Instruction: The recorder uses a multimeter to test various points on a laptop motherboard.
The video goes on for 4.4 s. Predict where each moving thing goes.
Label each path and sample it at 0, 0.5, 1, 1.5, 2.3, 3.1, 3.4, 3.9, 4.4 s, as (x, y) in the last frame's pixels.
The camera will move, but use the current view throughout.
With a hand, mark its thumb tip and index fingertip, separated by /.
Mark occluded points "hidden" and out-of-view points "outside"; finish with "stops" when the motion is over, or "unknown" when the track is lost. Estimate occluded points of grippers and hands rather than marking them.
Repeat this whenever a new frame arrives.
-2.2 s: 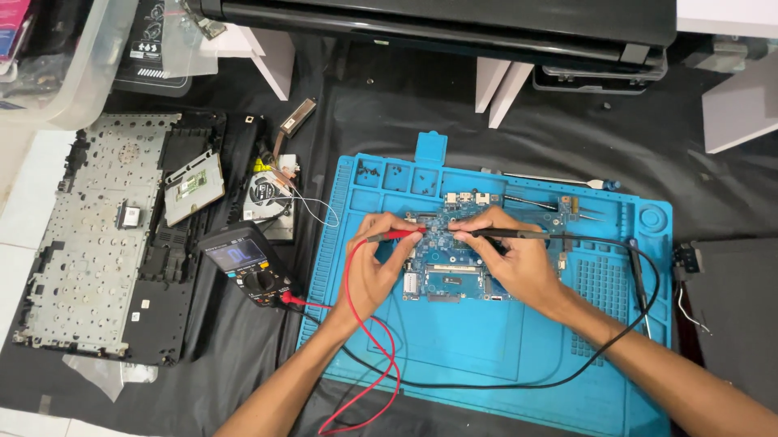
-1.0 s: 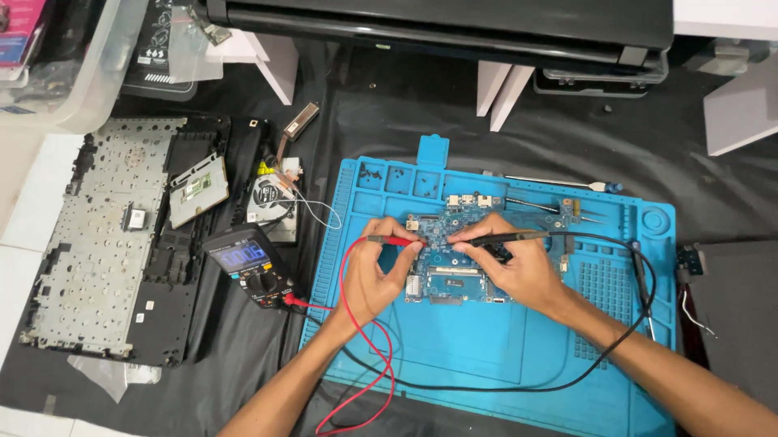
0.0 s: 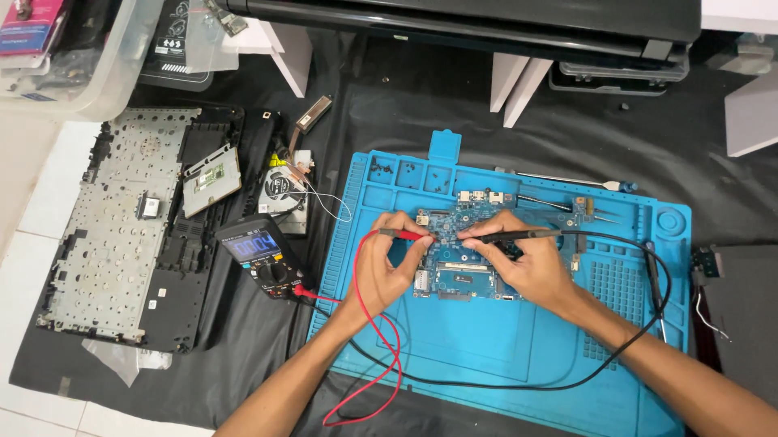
red multimeter probe: (407, 234) (386, 222) (392, 223) stops
black multimeter probe: (504, 235) (506, 237) (505, 236) (504, 237) (510, 235) (513, 235) (515, 233) (627, 212) (666, 244)
left hand: (428, 241)/(422, 238) (408, 222)/(408, 221) stops
right hand: (473, 247)/(470, 236) (474, 248)/(471, 236) (472, 248)/(470, 236) (472, 248)/(466, 236) (478, 237)/(474, 230) (479, 238)/(476, 234) (480, 234)/(477, 229) (582, 223)/(586, 215) (621, 248)/(629, 245)

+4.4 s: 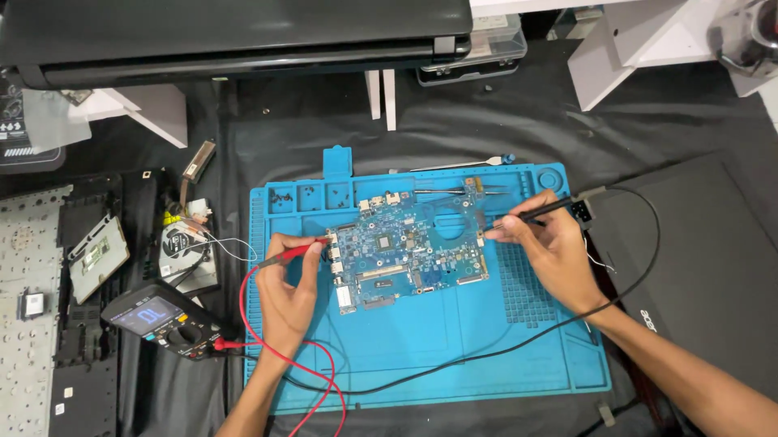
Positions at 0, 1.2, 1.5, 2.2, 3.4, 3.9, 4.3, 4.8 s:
red multimeter probe: (295, 251) (293, 253) (300, 256) (407, 282) hidden hidden (333, 292) (300, 264)
black multimeter probe: (542, 210) (542, 214) (531, 243) (507, 252) (575, 212) (607, 228) (564, 227) (551, 235)
blue laptop motherboard: (402, 248) (402, 248) (402, 248) (402, 248) (395, 246) (393, 248) (447, 225) (439, 243)
left hand: (316, 246)/(312, 244) (315, 247)/(314, 246) (319, 248)/(317, 243) (429, 281)/(426, 270) (450, 280)/(453, 260) (491, 244)/(462, 235) (384, 242)/(397, 245) (315, 274)/(309, 253)
right hand: (510, 222)/(516, 218) (508, 225)/(514, 220) (495, 243)/(500, 236) (479, 263)/(471, 253) (526, 208)/(529, 206) (587, 194)/(553, 189) (532, 222)/(541, 225) (500, 234)/(533, 235)

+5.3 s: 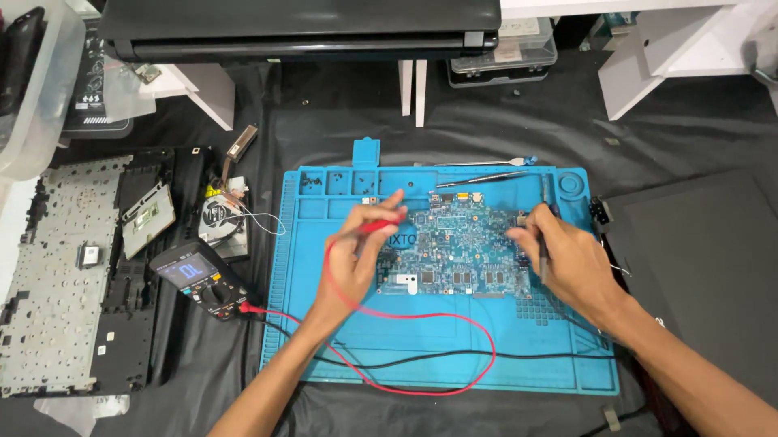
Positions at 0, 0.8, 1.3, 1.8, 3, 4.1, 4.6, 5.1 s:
red multimeter probe: (376, 226) (390, 238) (390, 240) (393, 245) (332, 213) (344, 216) stops
black multimeter probe: (542, 248) (504, 208) (505, 207) (504, 210) (500, 210) (489, 232) (491, 242) (470, 270)
left hand: (386, 227)/(392, 218) (402, 241)/(405, 233) (405, 246)/(405, 239) (408, 254)/(408, 246) (352, 212)/(352, 211) (362, 215)/(361, 213) stops
right hand: (510, 238)/(539, 232) (478, 221)/(467, 215) (475, 230)/(475, 217) (474, 232)/(472, 222) (473, 231)/(473, 219) (458, 253)/(456, 238) (452, 248)/(458, 239) (448, 268)/(449, 254)

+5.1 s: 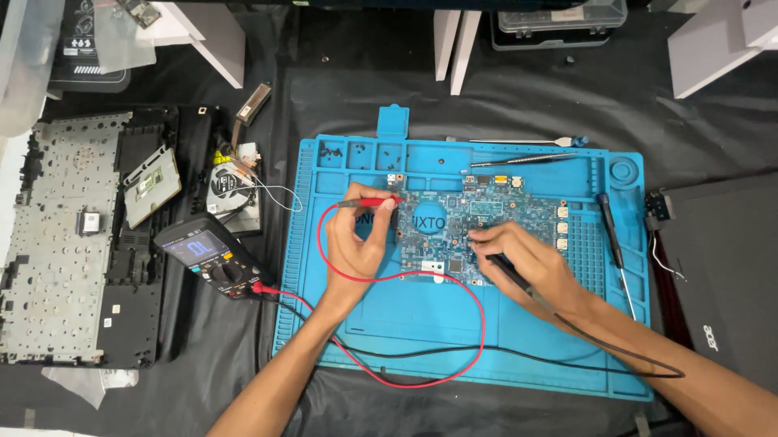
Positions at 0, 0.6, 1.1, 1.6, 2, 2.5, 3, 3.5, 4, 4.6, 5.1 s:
black multimeter probe: (506, 268) (534, 265) (527, 216) (528, 215) (531, 230) (512, 264) (510, 267) (506, 271) (507, 270) (523, 252) (523, 254)
right hand: (480, 264)/(484, 249) (494, 248)/(502, 237) (486, 209)/(494, 202) (491, 202)/(500, 197) (488, 227)/(495, 220) (477, 257)/(486, 248) (476, 261)/(483, 248) (475, 262)/(481, 250) (475, 265)/(483, 251) (478, 246)/(487, 242) (477, 246)/(489, 242)

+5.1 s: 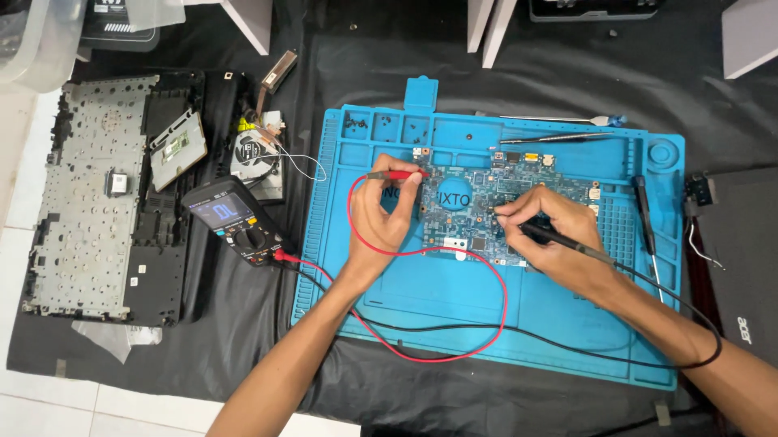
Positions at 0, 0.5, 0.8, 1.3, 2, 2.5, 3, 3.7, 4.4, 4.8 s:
red multimeter probe: (397, 175) (397, 175) (397, 175) (398, 174) (399, 173) (398, 174) (398, 174) (397, 174) (394, 175) (364, 177)
black multimeter probe: (550, 237) (549, 236) (549, 236) (547, 236) (551, 237) (552, 235) (552, 236) (550, 238) (552, 234) (452, 233)
left hand: (416, 176)/(413, 173) (416, 177)/(413, 174) (416, 176)/(413, 174) (416, 175)/(413, 173) (417, 173)/(415, 172) (418, 174)/(417, 172) (415, 175)/(414, 172) (416, 174)/(414, 172) (413, 176)/(412, 176) (359, 176)/(379, 166)
right hand: (501, 227)/(514, 223) (500, 229)/(511, 224) (502, 229)/(513, 224) (501, 230)/(512, 225) (504, 230)/(517, 225) (506, 228)/(520, 225) (503, 231)/(513, 225) (501, 232)/(512, 226) (501, 226)/(512, 223) (481, 231)/(467, 211)

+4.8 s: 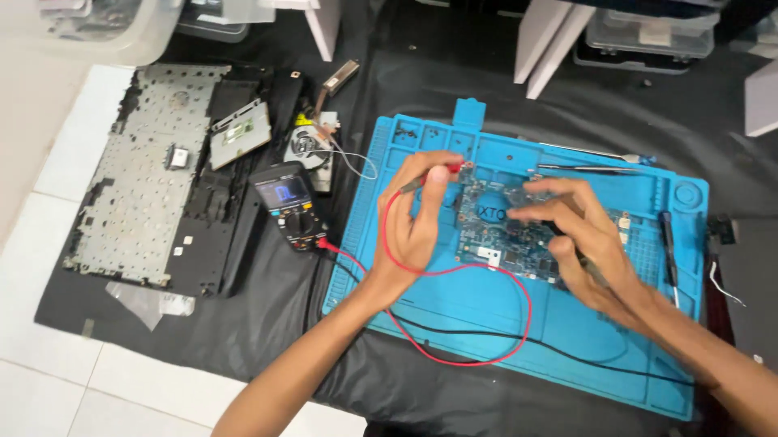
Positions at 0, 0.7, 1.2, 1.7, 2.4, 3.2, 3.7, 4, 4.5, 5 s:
red multimeter probe: (440, 171) (237, 178) (383, 90) (370, 97) (439, 184) (453, 199) stops
black multimeter probe: (499, 237) (322, 209) (458, 109) (513, 145) (624, 207) (602, 241) (597, 246) stops
black digital multimeter: (293, 208) (289, 212) (410, 133) stops
left hand: (439, 169)/(453, 163) (226, 207)/(247, 173) (368, 98)/(395, 78) (367, 125)/(380, 103) (448, 195)/(456, 188) (470, 205)/(472, 198) (474, 205)/(473, 200) (473, 206)/(473, 200) stops
right hand: (533, 236)/(521, 216) (296, 204)/(288, 157) (431, 108)/(430, 81) (528, 82)/(498, 108) (580, 217)/(566, 209) (552, 238)/(562, 231) (549, 241)/(558, 233) stops

